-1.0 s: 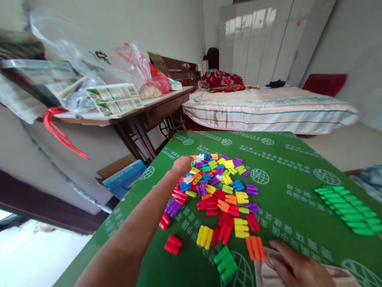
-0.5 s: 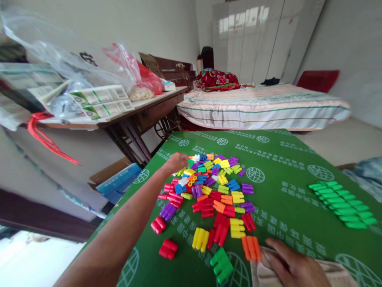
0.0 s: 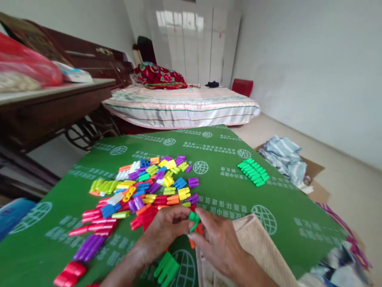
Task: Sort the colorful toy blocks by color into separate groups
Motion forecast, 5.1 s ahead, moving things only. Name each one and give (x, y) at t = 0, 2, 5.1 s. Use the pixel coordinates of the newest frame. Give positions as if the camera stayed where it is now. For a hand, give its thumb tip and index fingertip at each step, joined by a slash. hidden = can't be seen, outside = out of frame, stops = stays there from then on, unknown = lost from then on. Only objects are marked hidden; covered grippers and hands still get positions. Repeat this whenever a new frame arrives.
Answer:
green toy block: (193, 221) (259, 185) hidden
green toy block: (167, 269) (167, 269) (248, 165)
left hand: (196, 223)/(193, 225) (168, 239)/(164, 237) unknown
right hand: (195, 233)/(193, 211) (253, 190)/(256, 186) (246, 167)/(248, 165)

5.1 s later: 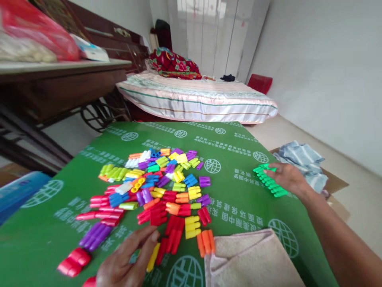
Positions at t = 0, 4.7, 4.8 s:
right hand: (264, 171)/(265, 170) (247, 204)/(247, 196) (239, 216)/(236, 206)

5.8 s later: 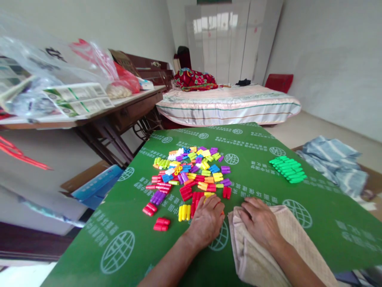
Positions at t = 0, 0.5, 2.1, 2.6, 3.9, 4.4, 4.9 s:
orange toy block: (215, 216) (209, 222) hidden hidden (187, 235) stops
yellow toy block: (209, 195) (198, 202) (194, 213) (196, 209) stops
yellow toy block: (184, 212) (184, 212) (184, 212) (165, 222) (162, 226) stops
long red toy block: (196, 202) (186, 207) (181, 210) (180, 204) (179, 219) stops
left hand: (222, 215)/(225, 210) (209, 224)/(213, 215) (199, 243)/(199, 238) (189, 230)/(195, 228) (188, 196)/(187, 183) (188, 198)/(190, 194) (198, 183)/(192, 174)
right hand: (242, 209)/(241, 210) (242, 213)/(241, 210) (241, 219)/(243, 211) stops

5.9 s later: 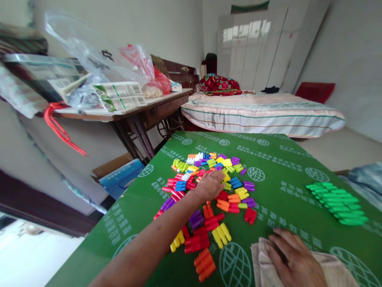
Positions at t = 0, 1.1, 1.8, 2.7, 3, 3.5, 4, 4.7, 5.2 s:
lime green toy block: hidden hidden hidden hidden hidden hidden (227, 170) (253, 206) (254, 211)
left hand: (224, 186)/(225, 177) (222, 171)/(218, 164) (217, 175)/(214, 174) (212, 173)/(211, 170) (215, 168)/(210, 164) (214, 166)/(211, 162) (228, 169)/(224, 165) (260, 209)/(250, 200) (259, 210)/(249, 206)
right hand: (269, 248)/(269, 240) (268, 248)/(269, 240) (268, 245)/(268, 239) (268, 244)/(267, 239) (269, 244)/(268, 238) (270, 243)/(268, 239) (269, 244)/(268, 238) (253, 216)/(254, 199) (255, 222)/(251, 203)

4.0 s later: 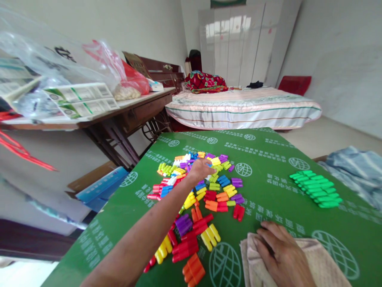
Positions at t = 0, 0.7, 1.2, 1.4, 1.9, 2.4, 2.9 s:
lime green toy block: (214, 170) (240, 204) (241, 210) (244, 210) (248, 214) (250, 220) (250, 219)
left hand: (215, 169)/(212, 166) (247, 207)/(237, 199) (245, 209)/(236, 205) (250, 214)/(243, 207) (253, 220)/(247, 206) (254, 227)/(249, 213) (255, 227)/(247, 214)
right hand: (257, 240)/(257, 234) (241, 215)/(241, 197) (243, 220)/(238, 202) (243, 221)/(239, 203) (248, 226)/(241, 206) (253, 232)/(241, 215) (253, 231)/(244, 218)

